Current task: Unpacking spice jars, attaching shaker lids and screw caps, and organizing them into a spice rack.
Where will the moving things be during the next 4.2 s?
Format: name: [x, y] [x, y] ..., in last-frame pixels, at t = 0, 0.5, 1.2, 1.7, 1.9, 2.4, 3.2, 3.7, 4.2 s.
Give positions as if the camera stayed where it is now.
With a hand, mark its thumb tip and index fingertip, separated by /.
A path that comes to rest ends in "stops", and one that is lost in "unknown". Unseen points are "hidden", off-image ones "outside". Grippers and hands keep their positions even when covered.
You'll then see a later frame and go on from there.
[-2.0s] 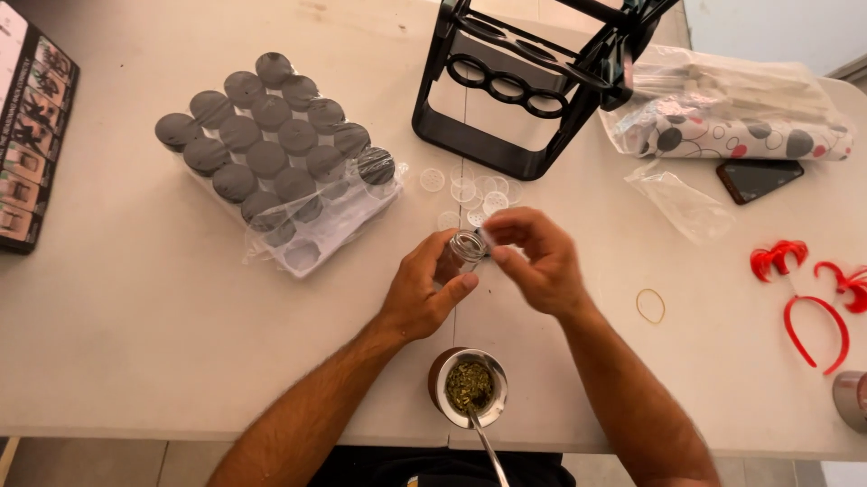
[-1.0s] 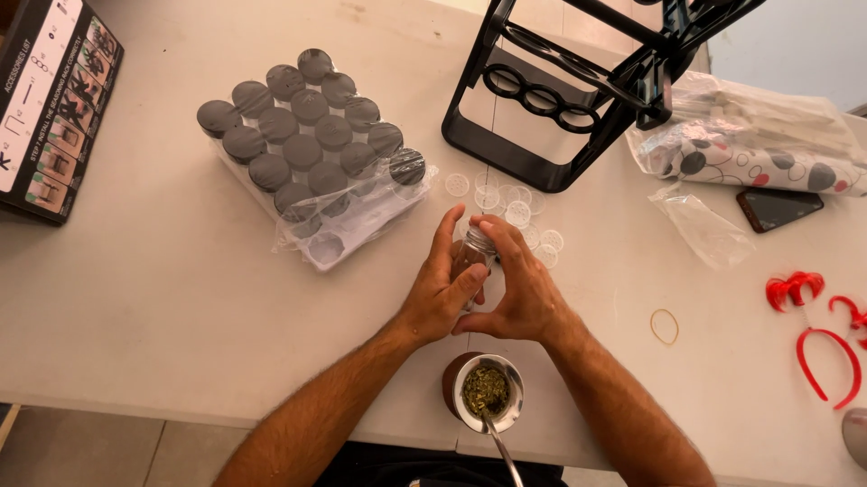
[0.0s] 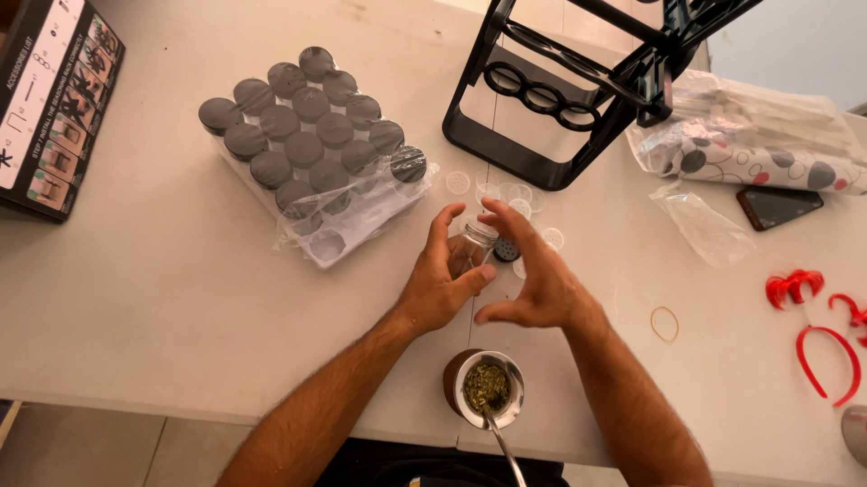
clear glass spice jar: [470, 250] [458, 253] [463, 253] [468, 251] [461, 253] [460, 252] [461, 251] [478, 255] [500, 260]
black screw cap: [507, 249] [511, 248] [525, 245] [536, 252] [539, 250] [544, 249] [546, 248] [572, 255] [583, 234]
clear plastic shaker lid: [481, 229] [467, 222] [473, 229] [474, 237] [470, 246] [468, 247] [469, 243] hidden hidden
clear plastic shaker lid: [507, 249] [511, 248] [524, 245] [533, 253] [534, 251] [539, 250] [539, 248] [545, 285] [551, 318]
left hand: [490, 271]/[461, 206] [457, 250]/[476, 226] [469, 260]/[478, 227] [482, 271]/[473, 226] [479, 270]/[471, 232] [476, 271]/[470, 231] [477, 271]/[470, 230] [569, 268]/[570, 218] [528, 235]/[512, 174]
right hand: [468, 319]/[493, 199] [496, 264]/[507, 227] [505, 257]/[520, 231] [513, 264]/[546, 247] [516, 264]/[542, 238] [521, 268]/[553, 222] [524, 267]/[550, 232] [555, 253]/[561, 264] [561, 246]/[585, 210]

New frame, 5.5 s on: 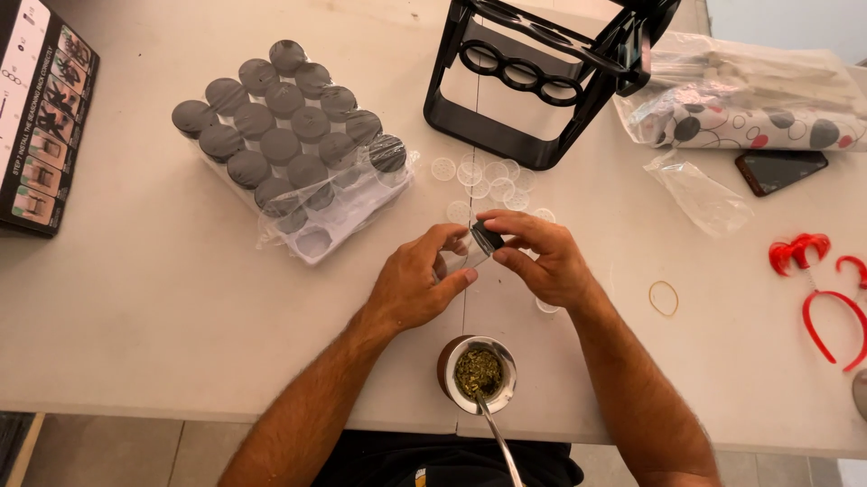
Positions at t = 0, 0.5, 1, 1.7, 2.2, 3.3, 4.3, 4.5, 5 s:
clear glass spice jar: [463, 254] [465, 262] [469, 265] [469, 262] [476, 250] [570, 188] stops
black screw cap: [488, 239] [494, 254] [500, 260] [503, 253] [511, 241] [589, 173] stops
clear glass spice jar: hidden hidden hidden hidden hidden [388, 173] [386, 192] [383, 192] [425, 169]
black screw cap: [386, 153] [386, 153] [386, 153] [386, 153] [386, 153] [386, 153] [391, 173] [388, 171] [456, 156]
left hand: [471, 272]/[465, 228] [476, 281]/[478, 240] [481, 287]/[478, 240] [468, 259]/[482, 249] [489, 289]/[477, 225] [402, 223]/[374, 169] [404, 189]/[376, 162] [400, 184]/[370, 158] [399, 233]/[394, 229]
right hand: [495, 249]/[488, 221] [498, 265]/[492, 237] [498, 249]/[489, 251] [490, 280]/[488, 233] [491, 258]/[505, 221] [387, 182]/[386, 140] [412, 155]/[424, 142] [418, 196]/[407, 179] [420, 179]/[445, 134]

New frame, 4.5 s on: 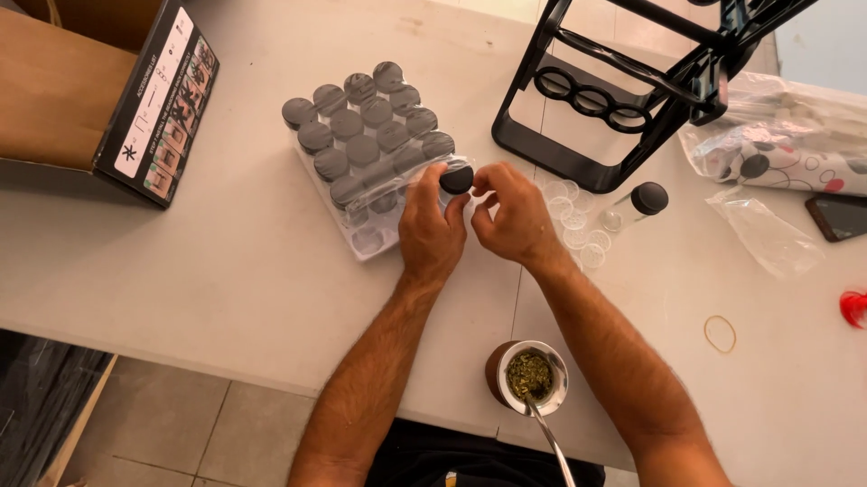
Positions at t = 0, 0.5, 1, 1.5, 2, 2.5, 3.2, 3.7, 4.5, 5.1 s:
clear glass spice jar: [451, 196] [495, 178] [526, 242] [521, 268] [531, 270] [547, 272] [548, 273] [551, 266] [548, 264] [541, 253]
black screw cap: [457, 179] [525, 168] [555, 233] [550, 266] [557, 267] [636, 271] [646, 270] stops
clear plastic shaker lid: [597, 320] [597, 320] [597, 320] [597, 320] [597, 320] [597, 320] [604, 313] [568, 261] [557, 244] [549, 244]
left hand: [467, 192]/[443, 165] [461, 236]/[456, 233] [515, 274]/[517, 216] [531, 284]/[523, 278] [531, 281]/[526, 262] [546, 294]/[544, 258] [554, 293]/[550, 255] [561, 291]/[549, 252] [558, 274]/[561, 255] [554, 276]/[550, 242]
right hand: [483, 203]/[475, 186] [489, 187]/[517, 147] [520, 253]/[543, 215] [525, 272]/[524, 251] [546, 286]/[555, 245] [624, 289]/[644, 284] [594, 321]/[585, 285] [568, 272]/[579, 260] [530, 281]/[560, 228] [559, 303]/[598, 223]

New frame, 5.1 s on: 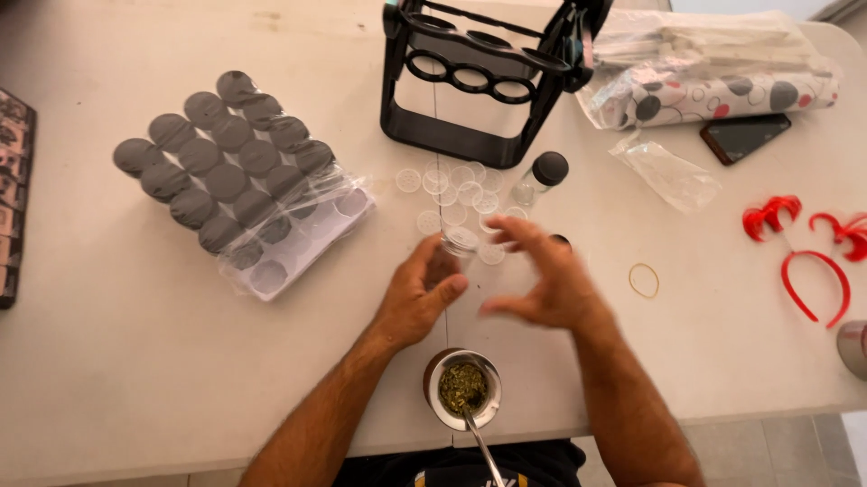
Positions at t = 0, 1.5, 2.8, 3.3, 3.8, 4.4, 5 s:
clear glass spice jar: [451, 254] [457, 275] [557, 222] [560, 206] stops
black screw cap: [561, 243] [485, 268] [595, 226] [582, 191] stops
plastic-wrapped tray of spice jars: [242, 183] [242, 183] [242, 183] [242, 183] [242, 183] [242, 183] [262, 189]
left hand: [468, 278]/[460, 239] [479, 296]/[462, 253] [475, 296]/[456, 237] [472, 298]/[460, 249] [395, 275]/[378, 245] [222, 258]/[211, 240] [239, 236]/[240, 235]
right hand: [475, 308]/[495, 216] [484, 288]/[482, 251] [552, 233]/[621, 192] [558, 207]/[620, 159] [501, 257]/[520, 247] [421, 307]/[420, 300] [301, 280]/[270, 234]

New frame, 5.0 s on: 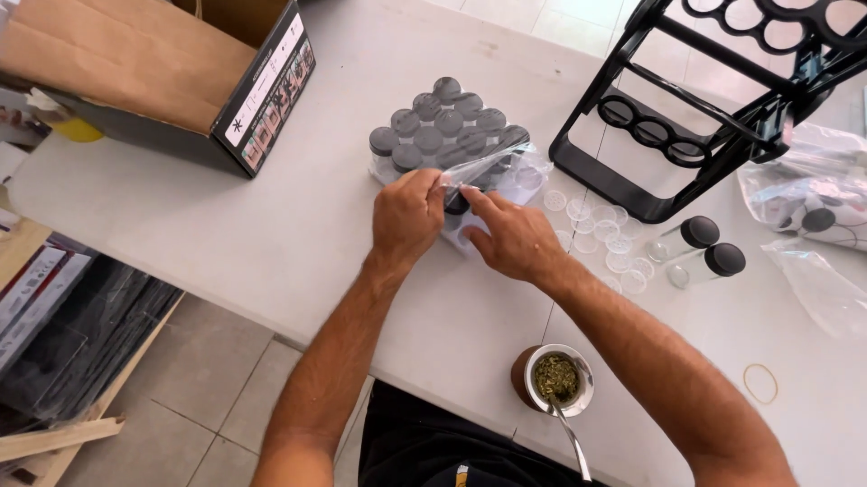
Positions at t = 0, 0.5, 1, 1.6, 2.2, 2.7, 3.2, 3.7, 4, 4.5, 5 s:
clear glass spice jar: hidden [455, 216] [482, 192] [572, 269] [570, 282] [576, 279] [574, 268] [580, 275] [583, 268] stops
black screw cap: [457, 202] [458, 202] [508, 177] [603, 266] [610, 275] [655, 286] [655, 302] hidden hidden hidden [656, 305]
clear plastic shaker lid: [617, 283] [617, 283] [617, 283] [617, 283] [617, 283] [617, 283] [617, 283] [617, 284] [625, 270] [604, 242] [603, 242]
left hand: [443, 181]/[441, 182] [444, 156]/[436, 160] [470, 222]/[453, 175] [571, 288]/[573, 254] [552, 292]/[569, 276] [553, 290]/[577, 263] [573, 282]/[580, 254] [576, 289]/[588, 261] [583, 283]/[586, 252] [589, 281]/[590, 248] [591, 281]/[596, 259]
right hand: [467, 232]/[463, 188] [457, 226]/[458, 182] [477, 197]/[507, 165] [581, 268]/[586, 256] [592, 288]/[597, 261] [625, 301]/[638, 279] [646, 325]/[659, 314] [618, 299]/[616, 275] [616, 283]/[626, 247] [585, 275]/[604, 237] [548, 290]/[604, 232]

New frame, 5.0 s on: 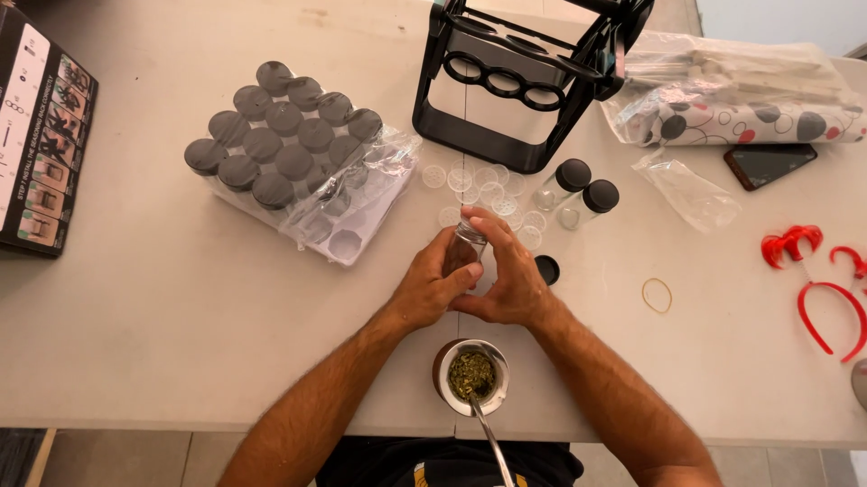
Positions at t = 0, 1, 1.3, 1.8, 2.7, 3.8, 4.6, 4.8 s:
clear glass spice jar: [465, 250] [463, 248] [470, 259] [472, 265] [464, 274] [475, 269] [602, 242] [611, 240]
black screw cap: [545, 271] [541, 270] [540, 238] [501, 261] [496, 269] [509, 262] [654, 240] [665, 239]
clear plastic shaker lid: [473, 227] [474, 237] [486, 252] hidden hidden hidden hidden hidden
pile of clear shaker lids: [485, 196] [485, 196] [485, 196] [485, 196] [485, 196] [485, 196] [518, 213] [520, 236]
left hand: [477, 265]/[480, 237] [482, 269]/[470, 222] [491, 283]/[485, 234] [482, 286]/[478, 245] [476, 283]/[478, 265] [494, 300]/[488, 249] [541, 245]/[529, 196] [536, 276]/[533, 231]
right hand: [435, 293]/[470, 218] [522, 280]/[547, 243] [527, 254]/[537, 219] [496, 282]/[503, 246] [489, 290]/[491, 254] [492, 279]/[499, 242] [637, 241]/[646, 215] [646, 240]/[655, 213]

